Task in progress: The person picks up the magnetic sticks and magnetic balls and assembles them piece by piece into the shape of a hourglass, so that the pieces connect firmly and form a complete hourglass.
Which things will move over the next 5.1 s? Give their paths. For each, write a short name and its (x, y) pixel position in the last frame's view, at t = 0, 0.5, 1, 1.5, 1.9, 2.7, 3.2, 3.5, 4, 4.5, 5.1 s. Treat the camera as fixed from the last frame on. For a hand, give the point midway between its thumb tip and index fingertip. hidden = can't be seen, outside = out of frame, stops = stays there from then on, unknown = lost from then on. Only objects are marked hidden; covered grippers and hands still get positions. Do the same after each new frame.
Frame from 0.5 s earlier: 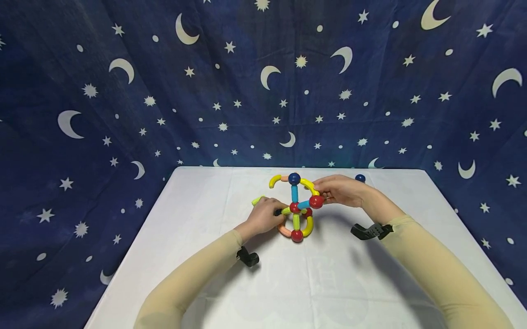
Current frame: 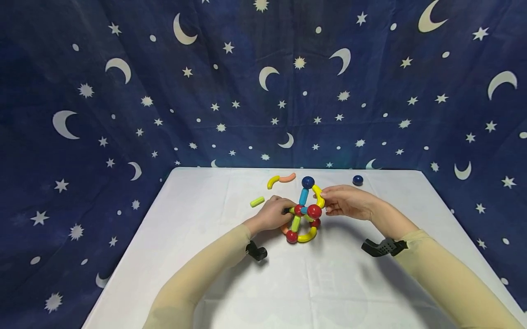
lime green straight magnetic stick: (258, 201) (258, 201) (258, 201) (259, 200) (257, 200) (257, 200) (257, 201) (262, 197) (285, 197) (294, 200) (296, 201)
left hand: (297, 213) (298, 212) (275, 198) (260, 198) (259, 201) (260, 202) (261, 202) (265, 198) (288, 199) (296, 201) (300, 203)

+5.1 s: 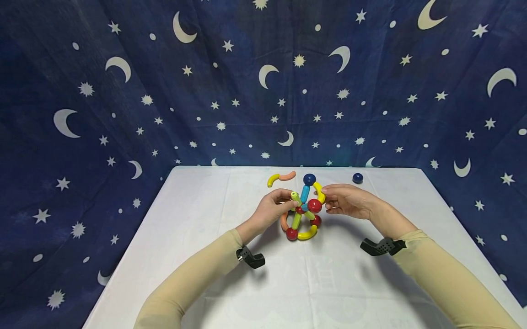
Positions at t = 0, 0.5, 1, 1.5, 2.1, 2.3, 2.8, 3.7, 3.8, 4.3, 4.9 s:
lime green straight magnetic stick: (296, 198) (295, 198) (295, 198) (295, 198) (295, 198) (295, 198) (296, 199) (293, 205) (292, 206) (299, 212) (300, 211)
left hand: (300, 200) (300, 201) (300, 201) (300, 201) (300, 202) (299, 202) (291, 202) (283, 214) (281, 216) (282, 226) (296, 175)
right hand: (322, 193) (322, 194) (322, 194) (321, 194) (321, 194) (322, 194) (322, 194) (315, 189) (313, 188) (308, 180) (312, 178)

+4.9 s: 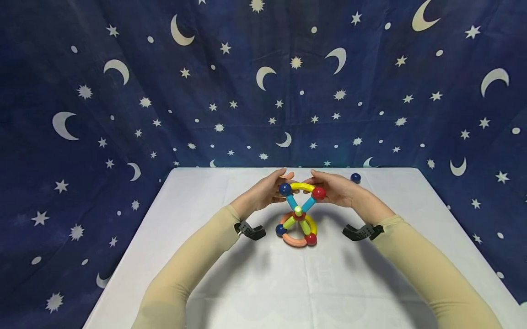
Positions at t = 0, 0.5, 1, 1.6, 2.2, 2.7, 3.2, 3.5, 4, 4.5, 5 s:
magnetic stick-and-ball hourglass structure: (299, 215) (299, 214) (299, 214) (292, 212) (289, 211) stops
dark blue magnetic ball: (355, 178) (355, 178) (355, 178) (355, 178) (355, 178) (355, 178) (357, 175) (356, 176) (349, 180) (330, 181) (312, 191)
left hand: (294, 175) (298, 180) (295, 181) (277, 195) (275, 202) stops
right hand: (310, 179) (318, 225) (313, 236) (306, 215) (303, 206) (361, 182) (362, 173) (361, 175) (352, 179) (330, 180) (312, 192)

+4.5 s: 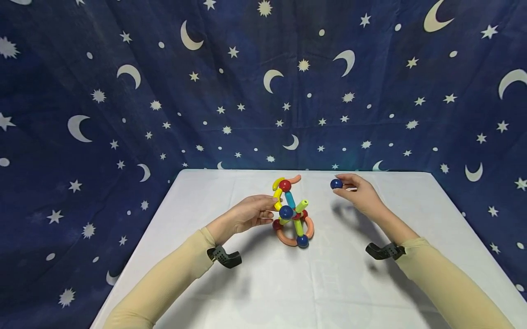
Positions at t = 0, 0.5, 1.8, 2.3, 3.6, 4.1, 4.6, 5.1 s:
dark blue magnetic ball: (336, 185) (317, 195) (309, 198) stops
right hand: (337, 183) (318, 196) (309, 198) (310, 198) (312, 195) (322, 178) (312, 181) (302, 190)

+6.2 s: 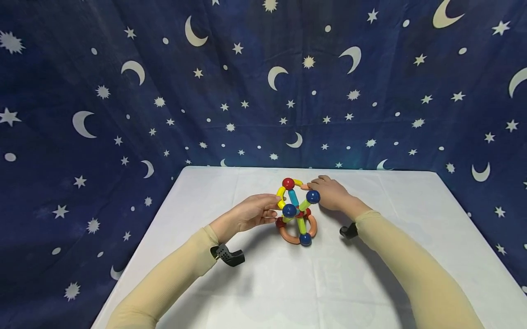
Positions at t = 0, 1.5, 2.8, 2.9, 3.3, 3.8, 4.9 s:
peach curved magnetic stick: (307, 187) (335, 208) (339, 193) (337, 188) (333, 184) (331, 187) (311, 184)
yellow curved magnetic stick: (296, 182) (316, 192) stops
right hand: (313, 190) (334, 208) (338, 192) (336, 186) (331, 183) (330, 186) (308, 180)

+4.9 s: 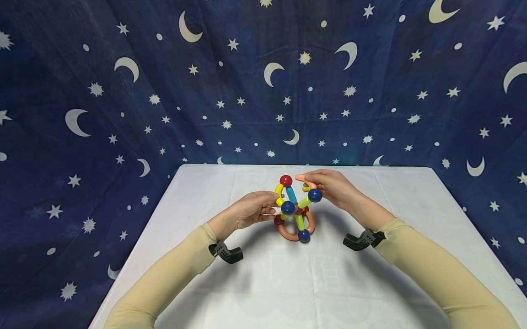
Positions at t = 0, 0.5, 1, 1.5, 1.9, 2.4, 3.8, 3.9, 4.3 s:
magnetic stick-and-ball hourglass structure: (296, 209) (295, 209) (297, 210) (298, 210) (298, 210) (297, 210) (283, 206) stops
lime green straight magnetic stick: (305, 203) (304, 203) (305, 203) (304, 203) (304, 203) (303, 201) (287, 191) stops
dark blue magnetic ball: (315, 196) (314, 196) (315, 196) (315, 195) (316, 195) (313, 192) (290, 176) stops
peach curved magnetic stick: (307, 181) (304, 181) (303, 181) (303, 181) (303, 180) (300, 180) (274, 177) stops
left hand: (281, 199) (281, 199) (286, 177) (290, 180) (291, 180) (286, 182) (269, 190) stops
right hand: (305, 177) (303, 178) (304, 178) (319, 199) (308, 236) (306, 236) (302, 214) (303, 209) (318, 185)

